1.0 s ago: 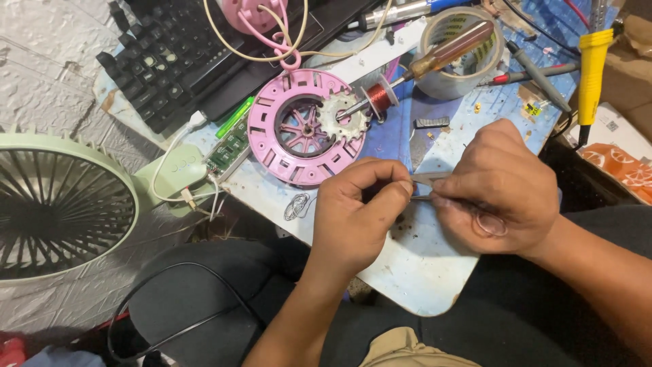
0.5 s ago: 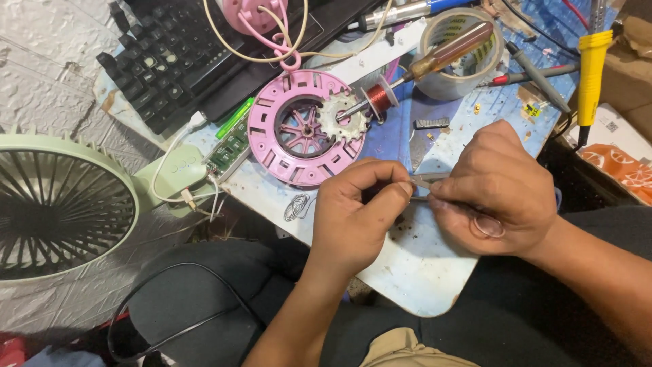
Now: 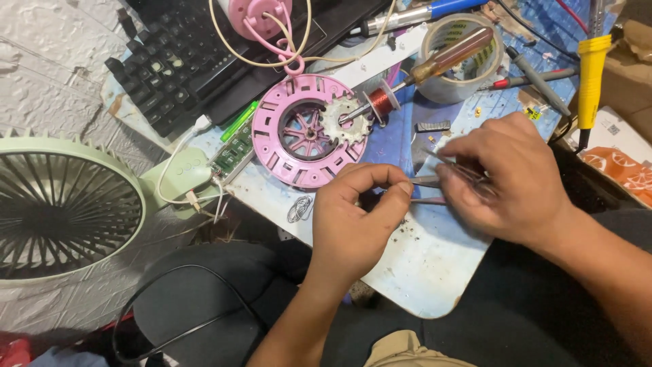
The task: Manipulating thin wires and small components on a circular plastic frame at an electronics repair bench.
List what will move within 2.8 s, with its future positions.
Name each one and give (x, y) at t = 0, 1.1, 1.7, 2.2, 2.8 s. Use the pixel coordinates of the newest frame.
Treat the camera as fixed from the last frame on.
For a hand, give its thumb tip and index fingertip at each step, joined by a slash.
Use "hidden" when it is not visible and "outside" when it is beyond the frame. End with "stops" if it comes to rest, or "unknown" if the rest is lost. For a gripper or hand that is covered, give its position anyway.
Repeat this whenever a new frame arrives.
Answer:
small silver scissors: (467, 175) (425, 140) stops
left hand: (404, 187)/(408, 186) (415, 187)/(419, 189) (414, 188)/(418, 189) (412, 187)/(416, 186) (380, 189)/(378, 166)
right hand: (442, 170)/(448, 159) (431, 186)/(424, 173) (446, 186)/(428, 165) (538, 88)/(526, 82) (576, 61)/(618, 29)

